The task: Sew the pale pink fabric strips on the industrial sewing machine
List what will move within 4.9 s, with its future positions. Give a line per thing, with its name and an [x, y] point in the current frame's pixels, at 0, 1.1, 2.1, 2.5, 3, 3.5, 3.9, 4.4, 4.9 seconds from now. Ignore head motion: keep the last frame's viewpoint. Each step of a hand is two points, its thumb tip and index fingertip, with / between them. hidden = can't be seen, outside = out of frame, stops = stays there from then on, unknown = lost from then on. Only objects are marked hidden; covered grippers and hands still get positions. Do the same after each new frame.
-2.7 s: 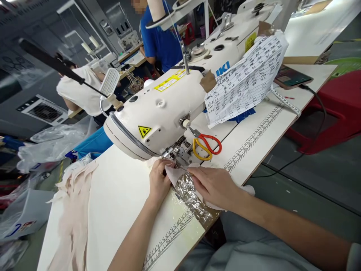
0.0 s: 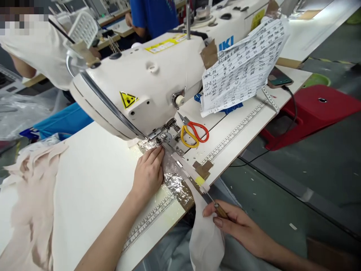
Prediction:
red and yellow scissors: [192, 131] [189, 131] [188, 129] [191, 122] [220, 144] [247, 170] [240, 172] [238, 172] [236, 170]
wooden-handled awl: [219, 210] hidden hidden hidden [188, 120] stops
pale pink fabric piece: [204, 230] [128, 140] stops
long pale pink elastic strip: [189, 170] [189, 170] [189, 170] [189, 170] [189, 170] [189, 170] [192, 176] [190, 181] [190, 181]
left hand: [159, 162]/[168, 149] [159, 213]/[162, 205] [196, 203]/[201, 198] [196, 203]/[200, 198] [196, 203]/[199, 198] [196, 204]/[199, 198] [191, 203]/[186, 191] [200, 199]/[206, 193] [201, 208]/[208, 205]
right hand: [214, 217]/[205, 219] [194, 131]/[198, 126] [190, 134]/[186, 128] [185, 129]/[185, 129] [216, 156]/[219, 143] [244, 183]/[249, 169] [235, 191]/[242, 173] [237, 201]/[237, 181] [231, 194]/[242, 171]

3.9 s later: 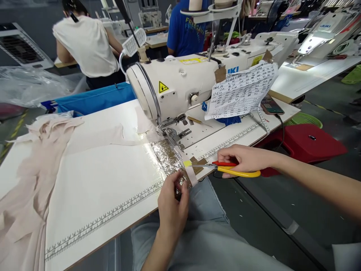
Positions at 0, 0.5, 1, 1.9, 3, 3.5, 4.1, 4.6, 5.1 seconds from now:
red and yellow scissors: [228, 168] [226, 166] [225, 166] [218, 133] stops
wooden-handled awl: [195, 120] [195, 120] [195, 120] [195, 120] hidden hidden [217, 180] [228, 206] [212, 178]
long pale pink elastic strip: [188, 166] [186, 165] [187, 162] [174, 171] hidden hidden [202, 232] [226, 243] [192, 171]
left hand: [184, 182]/[182, 173] [194, 174]/[198, 177] [193, 179]/[198, 185] [153, 133]/[153, 136] unknown
right hand: [221, 178]/[230, 167] [221, 180]/[225, 172] [218, 178]/[229, 164] [192, 143]/[190, 148] unknown

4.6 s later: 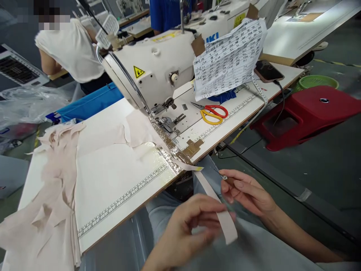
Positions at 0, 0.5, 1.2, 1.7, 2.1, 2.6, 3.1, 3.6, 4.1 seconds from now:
wooden-handled awl: [226, 178] [207, 154] [183, 153] [184, 149] [190, 163] [200, 161] [182, 139] [173, 134] [168, 131]
long pale pink elastic strip: [217, 205] [185, 151] [173, 152] [181, 156] [183, 158] [190, 156] [186, 150] [191, 153] [193, 154]
left hand: [220, 231]/[223, 207] [189, 158]/[183, 160] [175, 155]/[173, 155] [178, 155]/[177, 158] [180, 156]/[179, 162] [193, 160]/[197, 164] [140, 168]/[141, 174] [160, 157]/[165, 150] [169, 145]/[170, 139]
right hand: [233, 179]/[221, 172] [194, 157]/[193, 155] [179, 155]/[180, 153] [180, 150]/[185, 158] [184, 162]/[182, 155] [200, 158]/[198, 159] [189, 142]/[188, 144] [180, 137]/[180, 141] [174, 134]/[175, 135]

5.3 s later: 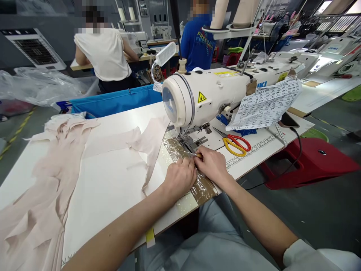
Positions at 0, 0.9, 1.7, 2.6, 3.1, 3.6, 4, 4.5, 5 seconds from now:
wooden-handled awl: [198, 156] [211, 164] [196, 156] [218, 131] [217, 132] [216, 134] stops
pale pink fabric piece: [149, 141] [149, 141] [149, 141] [149, 141] [149, 141] [148, 137] [147, 138] [146, 135] [162, 183]
long pale pink elastic strip: [214, 187] [209, 175] [203, 171] [209, 174] stops
small flat gray marking chalk: [208, 130] [208, 130] [208, 130] [208, 130] [197, 136] [182, 144] [168, 151] [166, 149] [183, 179]
left hand: [195, 169]/[192, 160] [195, 168]/[193, 157] [195, 169]/[193, 158] [194, 168]/[193, 158] [189, 164]/[190, 155] [150, 160]/[152, 158] [150, 159]/[149, 165] [143, 151]/[141, 157] [153, 190]/[155, 183]
right hand: [198, 157]/[197, 157] [215, 166]/[209, 163] [203, 160]/[197, 156] [221, 140]/[218, 135] unknown

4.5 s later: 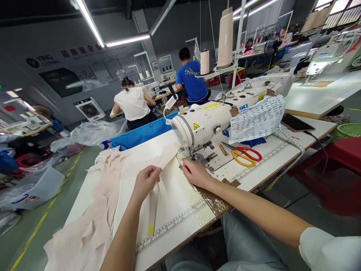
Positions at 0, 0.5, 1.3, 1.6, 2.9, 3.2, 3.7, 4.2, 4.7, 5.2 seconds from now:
pale pink fabric piece: [165, 157] [182, 195] [211, 218] [188, 208] [182, 208] [183, 208] [182, 208] [186, 207] [189, 210] [189, 210]
small flat gray marking chalk: [181, 166] [196, 188] [239, 210] [189, 190] [184, 193] [183, 189] [182, 190] [190, 196] [194, 201] [193, 197]
left hand: [164, 168]/[162, 174] [173, 197]/[174, 194] [191, 218]/[190, 200] [182, 210]/[186, 193] [178, 209]/[181, 195] [179, 210]/[181, 195] [179, 212]/[183, 197] [180, 213]/[186, 199] [180, 219]/[188, 202] [180, 212]/[187, 199]
right hand: [184, 168]/[183, 171] [191, 187]/[199, 191] [240, 212]/[247, 222] [196, 193]/[195, 197] [189, 194]/[188, 197] [188, 193]/[185, 192] [189, 198]/[186, 198] [197, 200]/[193, 200] [202, 209]/[198, 211] [199, 204]/[195, 204]

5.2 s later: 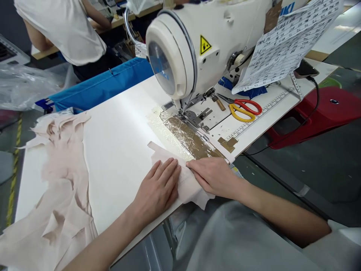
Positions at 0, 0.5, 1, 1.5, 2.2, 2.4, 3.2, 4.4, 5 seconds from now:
pale pink fabric piece: [185, 181] [185, 181] [185, 181] [185, 181] [181, 175] [180, 174] [182, 174] [171, 163] [155, 154]
small flat gray marking chalk: [188, 165] [183, 162] [196, 169] [188, 166] [190, 166] [190, 164] [196, 168] [208, 174] [185, 159]
left hand: [173, 182]/[180, 167] [176, 185]/[183, 169] [174, 181]/[181, 167] [180, 188]/[186, 171] [176, 182]/[183, 168] [180, 186]/[186, 171] [181, 185]/[186, 170] [183, 191]/[192, 175] [171, 183]/[180, 168]
right hand: [195, 170]/[189, 170] [187, 166]/[182, 166] [203, 172]/[197, 174] [193, 168]/[188, 168] [195, 169]/[194, 171] [194, 166]/[191, 168] [203, 170]/[204, 175] [213, 177]/[211, 182] [189, 161]/[185, 161]

